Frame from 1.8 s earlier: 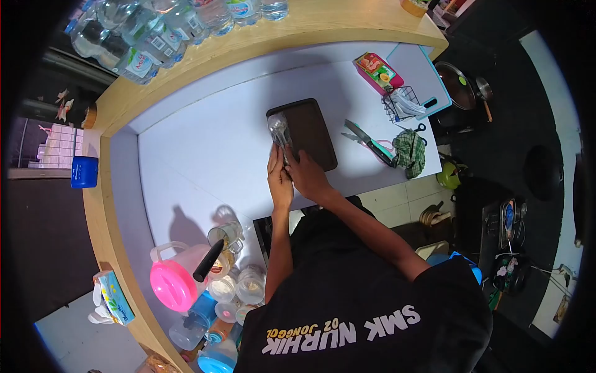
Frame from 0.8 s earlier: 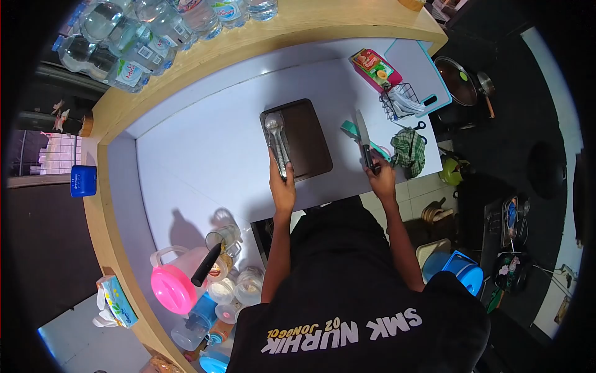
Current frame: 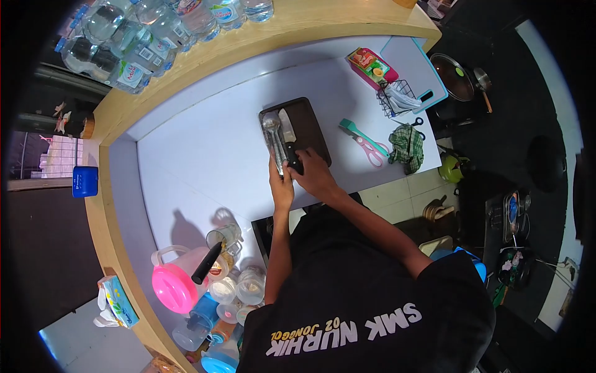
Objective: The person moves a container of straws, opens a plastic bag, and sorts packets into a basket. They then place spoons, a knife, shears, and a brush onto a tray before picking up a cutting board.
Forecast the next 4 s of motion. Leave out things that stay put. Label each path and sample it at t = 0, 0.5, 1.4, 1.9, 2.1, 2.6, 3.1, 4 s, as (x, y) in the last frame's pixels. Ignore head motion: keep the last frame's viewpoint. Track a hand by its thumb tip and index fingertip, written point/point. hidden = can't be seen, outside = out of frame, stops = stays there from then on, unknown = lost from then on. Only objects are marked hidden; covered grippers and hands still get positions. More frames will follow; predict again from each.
pink kitchen shears: (366, 146) (365, 145) (350, 154) (352, 148) (338, 145) (304, 138) stops
teal silicone brush: (363, 137) (362, 135) (355, 147) (345, 157) (345, 157) (345, 157) (349, 149) (291, 132)
right hand: (292, 167)/(300, 154) (369, 158)/(374, 146) (351, 170)/(357, 170) (354, 158)/(350, 150) (350, 156)/(343, 144) (313, 152)/(315, 138) (345, 160)/(356, 156) (293, 148)/(302, 145)

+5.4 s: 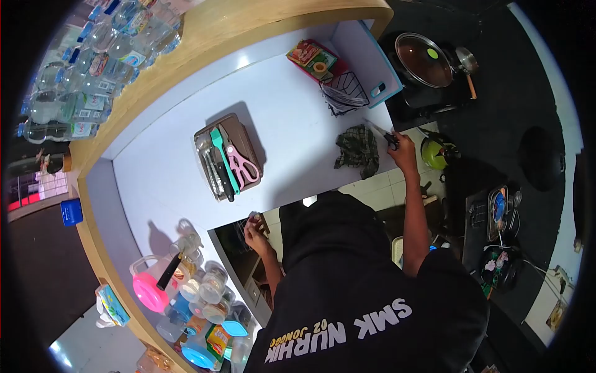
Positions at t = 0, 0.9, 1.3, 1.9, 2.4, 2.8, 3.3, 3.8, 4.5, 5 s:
brown plastic tray: (228, 157) (228, 157) (228, 157) (228, 157) (228, 157) (228, 157) (228, 156) (233, 173) (241, 202) (277, 255)
plastic-wrapped metal spoons: (210, 167) (210, 167) (210, 167) (210, 167) (210, 167) (210, 167) (213, 167) (217, 184) (225, 218) (278, 277)
black-handled knife: (220, 166) (220, 166) (220, 166) (220, 166) (220, 166) (220, 166) (223, 166) (229, 181) (238, 214) (286, 263)
pink kitchen shears: (236, 159) (236, 159) (236, 159) (236, 159) (236, 159) (236, 159) (237, 159) (242, 173) (251, 205) (290, 249)
teal silicone brush: (225, 159) (225, 159) (225, 159) (225, 159) (225, 159) (225, 159) (227, 159) (231, 174) (238, 207) (280, 260)
black-handled scissors: (386, 136) (244, 166) (239, 170) (237, 164) (238, 165) (240, 165) (245, 161) (252, 175) (259, 205) (296, 243)
left hand: (248, 223)/(252, 217) (253, 188)/(241, 177) (245, 188)/(233, 176) (252, 184)/(236, 171) (265, 190)/(245, 174) (226, 206)/(215, 199) (213, 184)/(220, 176) (226, 203)/(225, 197) (238, 237)/(237, 226) (299, 282)/(289, 271)
right hand: (389, 149)/(393, 133) (256, 169)/(247, 160) (249, 179)/(241, 165) (259, 178)/(249, 166) (269, 184)/(252, 170) (263, 174)/(260, 155) (257, 158)/(261, 157) (258, 168)/(256, 165) (259, 205)/(260, 188) (292, 245)/(282, 234)

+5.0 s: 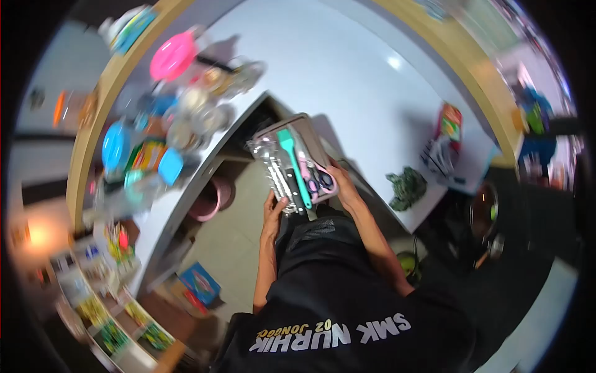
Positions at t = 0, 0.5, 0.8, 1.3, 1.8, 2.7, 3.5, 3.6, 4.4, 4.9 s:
brown plastic tray: (296, 162) (222, 237) (193, 268) (161, 255) (144, 240) (136, 221) stops
plastic-wrapped metal spoons: (276, 174) (213, 257) (186, 284) (154, 267) (136, 251) (127, 232) stops
black-handled knife: (291, 176) (221, 249) (192, 277) (159, 263) (142, 248) (133, 229) stops
pink kitchen shears: (308, 172) (229, 235) (195, 267) (162, 254) (146, 240) (137, 222) stops
teal silicone brush: (295, 167) (220, 241) (190, 272) (157, 259) (140, 244) (131, 226) stops
black-handled scissors: (317, 174) (239, 234) (204, 266) (168, 255) (149, 241) (139, 224) stops
left hand: (285, 197)/(283, 183) (229, 271)/(219, 255) (200, 296)/(193, 281) (164, 278)/(165, 268) (145, 261)/(148, 252) (134, 244)/(139, 235) (206, 252)/(207, 254) (210, 238)/(211, 239) (296, 174)/(298, 180) (418, 148)/(415, 148)
right hand: (328, 167)/(322, 156) (244, 224)/(240, 222) (204, 260)/(206, 256) (167, 252)/(169, 249) (148, 237)/(151, 235) (138, 221)/(143, 222) (277, 261)/(278, 263) (288, 263)/(288, 265) (350, 241)/(343, 243) (443, 187)/(448, 184)

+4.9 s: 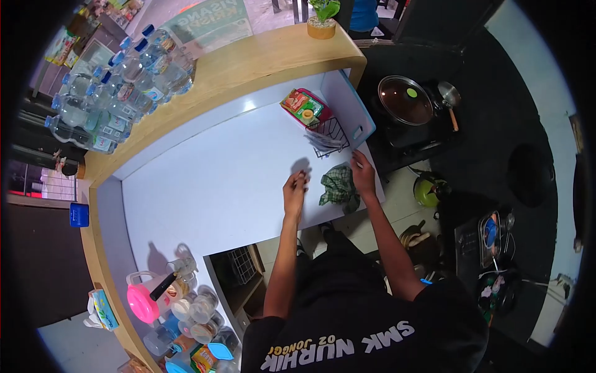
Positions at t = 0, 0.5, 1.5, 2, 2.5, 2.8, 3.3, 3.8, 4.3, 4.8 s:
black wire basket with papers: (327, 137) (321, 143) (292, 348) outside outside stops
left hand: (302, 174)/(304, 172) (314, 158)/(311, 157) (307, 360)/(303, 359) outside outside outside outside (348, 348)/(352, 348) (292, 329)/(294, 326) (274, 281)/(276, 277)
right hand: (353, 159)/(355, 150) (342, 148)/(343, 143) (296, 337)/(293, 336) (284, 371)/(281, 369) (253, 372)/(250, 371) outside/(249, 372) (255, 372)/(256, 369) (305, 321)/(308, 319) (330, 271)/(329, 271) (331, 173)/(333, 161)

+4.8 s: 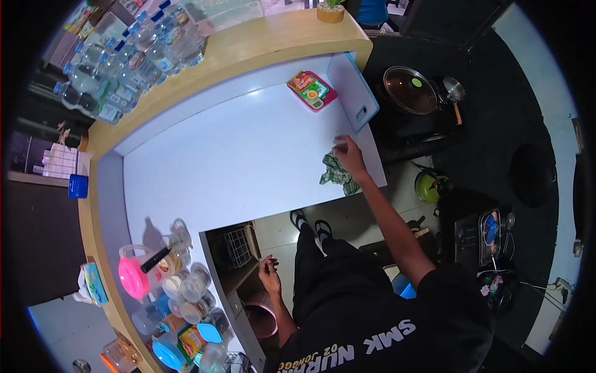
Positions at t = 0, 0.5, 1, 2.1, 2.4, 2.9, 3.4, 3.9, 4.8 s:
pink basket with packets: (311, 90) (313, 94) (312, 121) (259, 275) (280, 337) outside outside outside outside
left hand: (270, 260)/(272, 257) (261, 221)/(264, 218) (301, 146)/(299, 143) (281, 294)/(271, 293) (306, 347)/(299, 347) outside outside outside outside
right hand: (333, 151)/(336, 140) (318, 126)/(315, 112) (332, 133)/(335, 121) (281, 264)/(267, 258) (293, 327)/(280, 325) (297, 369)/(288, 370) outside outside outside/(273, 372)

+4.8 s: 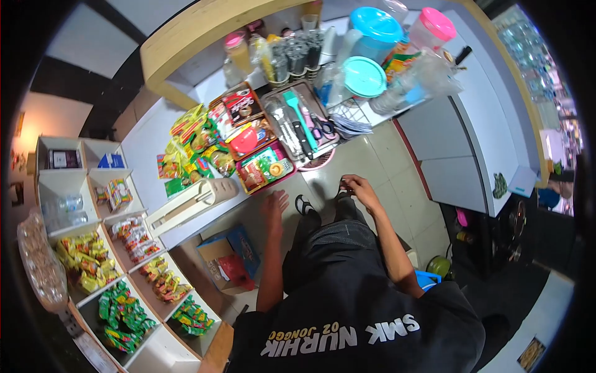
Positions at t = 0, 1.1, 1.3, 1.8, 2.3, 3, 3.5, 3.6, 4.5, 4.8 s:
white cutting board with blue rim: (522, 181) (522, 181) (522, 181) (522, 181) (523, 182) (504, 154) (471, 144) (464, 147) (353, 187) (305, 169)
left hand: (273, 193)/(280, 192) (385, 172)/(380, 173) (369, 176)/(363, 178) (417, 135)/(412, 139) (475, 154)/(473, 156) (511, 160)/(503, 155) (487, 177)/(479, 163) (480, 183)/(471, 171) (406, 233)/(374, 231) (357, 214)/(323, 215)
right hand: (348, 180)/(342, 178) (430, 229)/(426, 233) (440, 218)/(437, 221) (505, 198)/(506, 200) (530, 189)/(530, 191) (523, 176)/(520, 173) (503, 163)/(497, 158) (502, 164)/(495, 159) (422, 174)/(406, 169) (383, 163)/(365, 162)

